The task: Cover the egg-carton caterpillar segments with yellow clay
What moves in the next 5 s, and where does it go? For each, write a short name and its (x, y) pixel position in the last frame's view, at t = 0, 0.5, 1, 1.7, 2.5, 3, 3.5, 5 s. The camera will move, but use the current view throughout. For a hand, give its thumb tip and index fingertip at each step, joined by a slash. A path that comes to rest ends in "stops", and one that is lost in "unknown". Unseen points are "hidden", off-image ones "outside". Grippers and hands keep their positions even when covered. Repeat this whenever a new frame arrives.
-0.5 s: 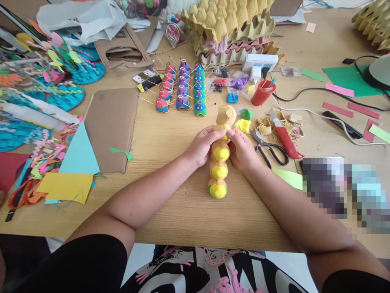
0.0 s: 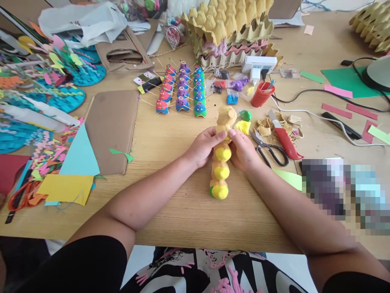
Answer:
egg-carton caterpillar strip with yellow clay: (222, 153) (223, 153) (222, 153) (221, 150) (221, 149) (222, 152) (217, 159) (217, 159)
thin blue sculpting tool: hidden hidden hidden hidden hidden (241, 145) (242, 133) (241, 138)
left hand: (229, 128)/(224, 136) (229, 125)/(222, 135) (229, 126)/(221, 136) (226, 119)/(221, 131) (230, 126)/(217, 136) (217, 121)/(215, 128) (213, 126)/(213, 131) (220, 126)/(220, 136)
right hand: (229, 125)/(228, 137) (228, 125)/(228, 138) (227, 126)/(228, 138) (231, 125)/(224, 134) (233, 125)/(228, 136) (229, 126)/(232, 142) (233, 133)/(229, 130) (227, 140)/(225, 141)

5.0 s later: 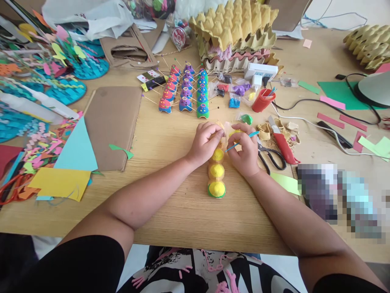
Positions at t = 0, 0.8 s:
right hand: (229, 142)/(227, 143) (220, 141)/(223, 146)

